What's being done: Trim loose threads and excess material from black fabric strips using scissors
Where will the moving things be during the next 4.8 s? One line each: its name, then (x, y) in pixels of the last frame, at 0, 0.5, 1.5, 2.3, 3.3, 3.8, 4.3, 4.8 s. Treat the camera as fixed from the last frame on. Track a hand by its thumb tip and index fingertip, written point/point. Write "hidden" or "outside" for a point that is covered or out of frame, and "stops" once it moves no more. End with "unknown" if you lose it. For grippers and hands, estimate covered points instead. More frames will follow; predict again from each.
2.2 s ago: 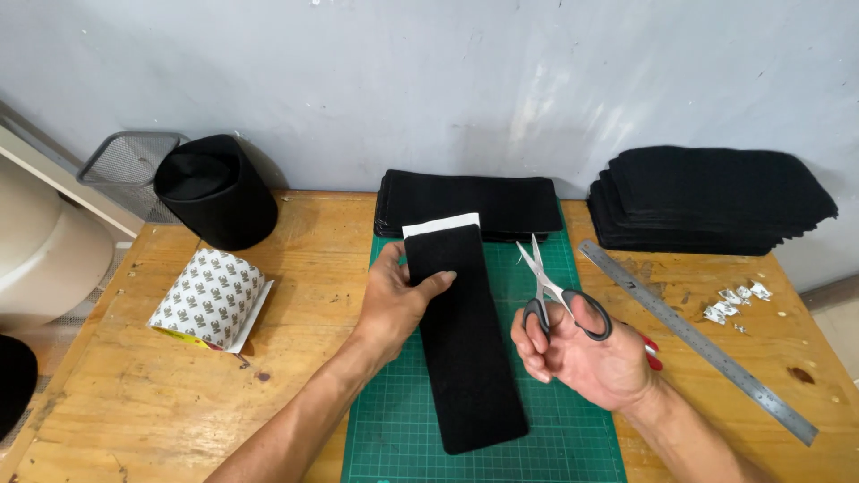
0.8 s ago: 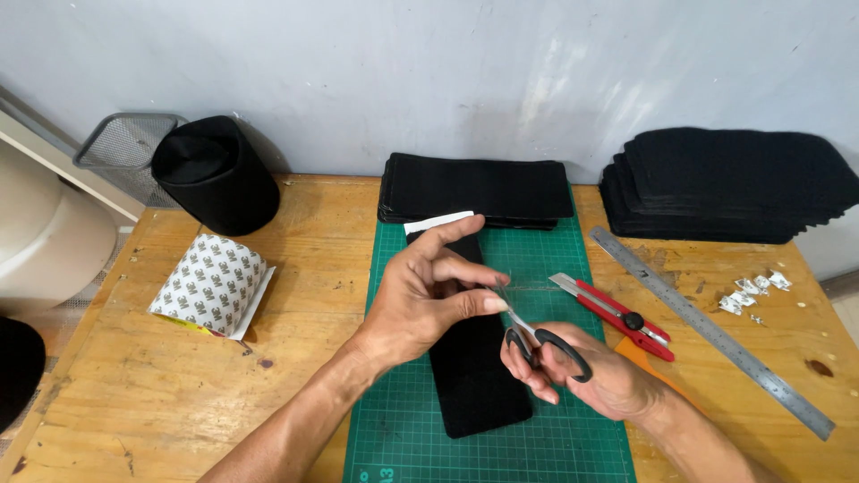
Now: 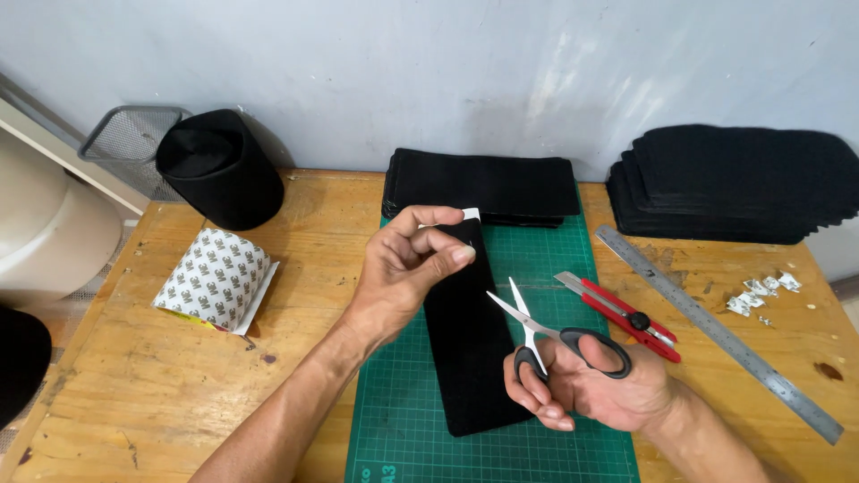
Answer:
black-handled scissors: (537, 329) (567, 281) (555, 286) (549, 285) (529, 330) (530, 323) stops
left hand: (465, 253)/(460, 219) (453, 239)/(455, 244) (435, 227)/(438, 220) (415, 213)/(389, 222) (498, 293)/(494, 246) (497, 287)/(491, 249) (494, 293)/(494, 256) (503, 295)/(485, 258)
right hand: (590, 343)/(549, 401) (610, 299)/(555, 346) (577, 307)/(539, 347) (566, 307)/(536, 344) (574, 343)/(541, 395) (577, 335)/(540, 388) (587, 330)/(546, 397) (580, 329)/(543, 394)

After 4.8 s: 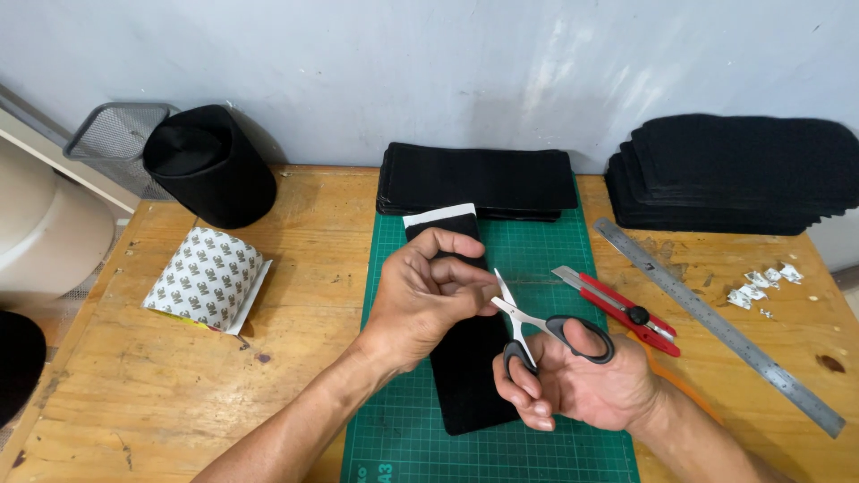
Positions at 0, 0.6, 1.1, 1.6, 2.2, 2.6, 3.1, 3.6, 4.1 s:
black-handled scissors: (525, 321) (525, 321) (524, 321) (530, 317) (539, 316) (531, 290) (529, 292) (549, 345) (531, 330)
left hand: (498, 293)/(479, 256) (492, 290)/(475, 255) (489, 287)/(452, 263) (461, 253)/(434, 238) (424, 216)/(407, 210) (401, 214)/(390, 196) (378, 193)/(354, 199) (371, 198)/(345, 187) (373, 211)/(339, 154)
right hand: (575, 328)/(539, 394) (576, 327)/(540, 398) (574, 330)/(538, 397) (582, 327)/(540, 395) (539, 360)/(544, 357) (523, 328)/(569, 291) (513, 335)/(557, 294) (529, 410)/(525, 324) (505, 397)/(535, 322)

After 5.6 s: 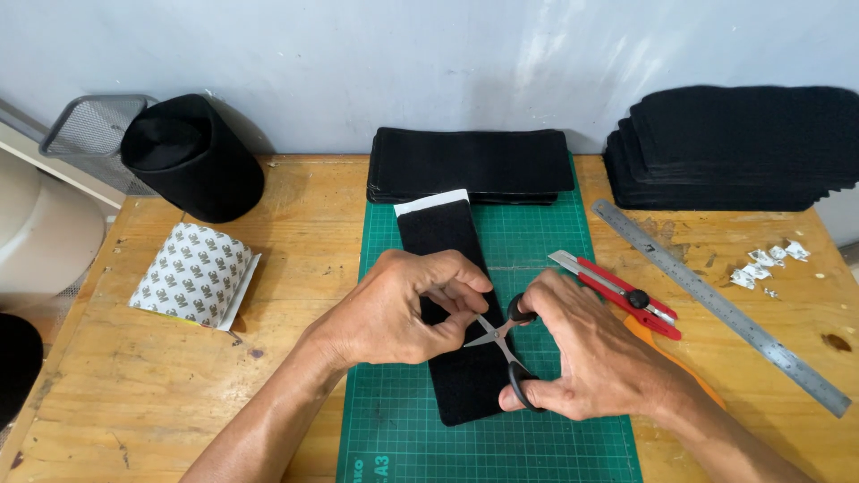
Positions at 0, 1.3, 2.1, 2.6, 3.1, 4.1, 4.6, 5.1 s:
black-handled scissors: (505, 338) (508, 364) (503, 356) (509, 349) (520, 371) (511, 317) (530, 302) (535, 306)
left hand: (458, 319)/(485, 292) (449, 354)/(494, 331) (443, 341)/(482, 328) (470, 334)/(495, 312) (491, 346)/(514, 347) (372, 207)/(321, 136) (474, 278)/(473, 233) (498, 312)/(491, 274)
right hand: (506, 407)/(522, 327) (533, 429)/(519, 358) (522, 421)/(519, 357) (529, 410)/(526, 354) (543, 447)/(521, 371) (504, 374)/(540, 296) (513, 319)/(588, 271) (515, 311)/(591, 283)

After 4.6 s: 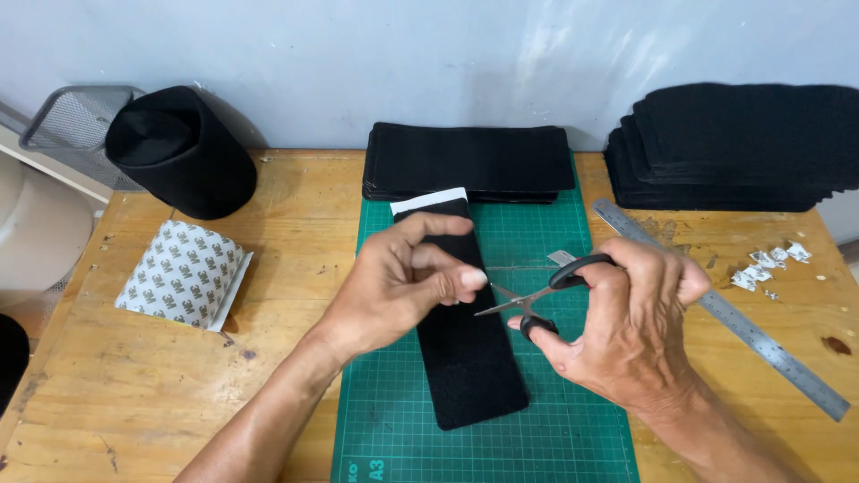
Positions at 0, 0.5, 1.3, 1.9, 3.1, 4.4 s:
black-handled scissors: (529, 302) (534, 307) (555, 273) (572, 248) (529, 289) (527, 288)
black fabric strip with white end: (459, 317) (459, 317) (459, 317) (460, 309) (457, 320) (473, 328)
left hand: (473, 277)/(472, 231) (496, 313)/(490, 272) (448, 232)/(445, 258) (422, 257)/(378, 204) (462, 255)/(449, 232) (472, 254)/(466, 248)
right hand: (512, 318)/(589, 271) (513, 311)/(592, 284) (519, 298)/(608, 257) (541, 275)/(548, 277) (521, 315)/(535, 326) (524, 315)/(528, 328)

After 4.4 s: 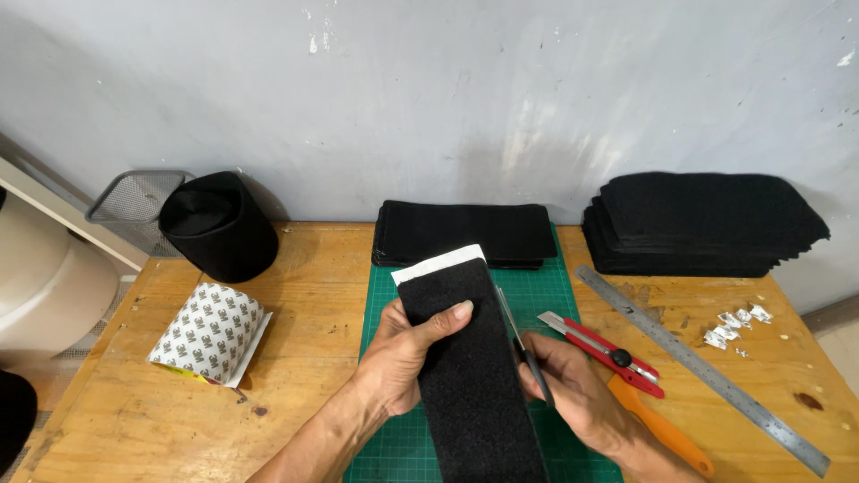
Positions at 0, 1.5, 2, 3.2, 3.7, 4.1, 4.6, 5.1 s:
black-handled scissors: (519, 343) (498, 350) (509, 350) (542, 310) (556, 297) (529, 314) (507, 335) (523, 319)
left hand: (470, 311)/(466, 307) (485, 338)/(461, 292) (444, 301)/(436, 275) (453, 302)/(449, 311) (432, 301)/(390, 291) (436, 366)/(439, 336) (365, 263)/(361, 285) (358, 263)/(335, 283)
right hand: (518, 368)/(522, 381) (501, 380)/(528, 344) (513, 386)/(545, 328) (526, 348)/(590, 301) (542, 329)/(572, 310) (520, 353)/(536, 326) (503, 380)/(517, 347) (519, 349)/(526, 341)

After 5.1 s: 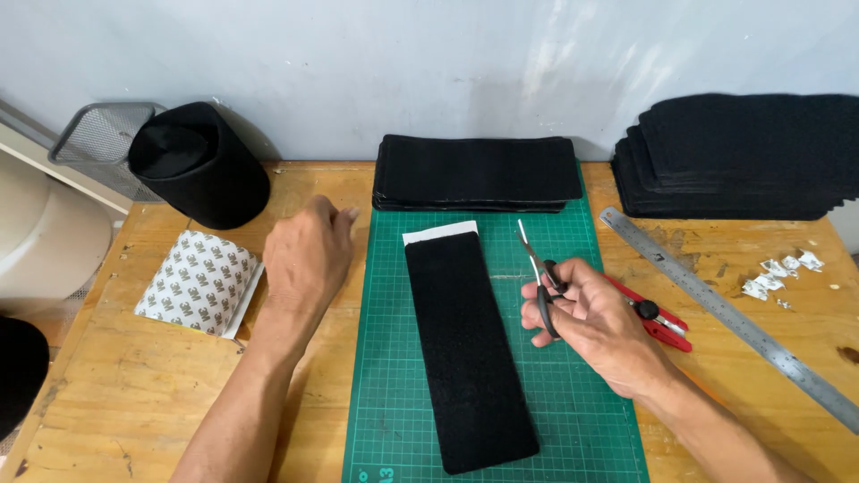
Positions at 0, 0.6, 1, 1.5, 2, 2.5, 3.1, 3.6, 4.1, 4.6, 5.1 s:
black-handled scissors: (538, 271) (537, 273) (543, 271) (543, 269) (646, 244) (571, 288) (557, 293) (564, 289) (566, 282) (558, 286) (566, 295)
black fabric strip with white end: (468, 343) (480, 336) (491, 301) (491, 291) (435, 233) (420, 245) (414, 250) (414, 247) (416, 245) (417, 244) (366, 189)
left hand: (353, 209)/(329, 231) (431, 244)/(414, 242) (419, 217)/(402, 222) (506, 291)/(494, 268) (510, 284)/(486, 236) (502, 283)/(480, 247) (502, 287)/(481, 258) (505, 288)/(481, 255) (505, 288)/(484, 260) (503, 287)/(480, 257) (470, 267)/(457, 243)
right hand: (532, 304)/(540, 295) (520, 312)/(542, 274) (530, 315)/(551, 274) (528, 311)/(553, 274) (617, 284)/(594, 267) (552, 311)/(547, 321) (539, 312)/(550, 334) (550, 313)/(539, 325) (549, 301)/(547, 329) (547, 310)/(549, 337) (564, 329)/(548, 337)

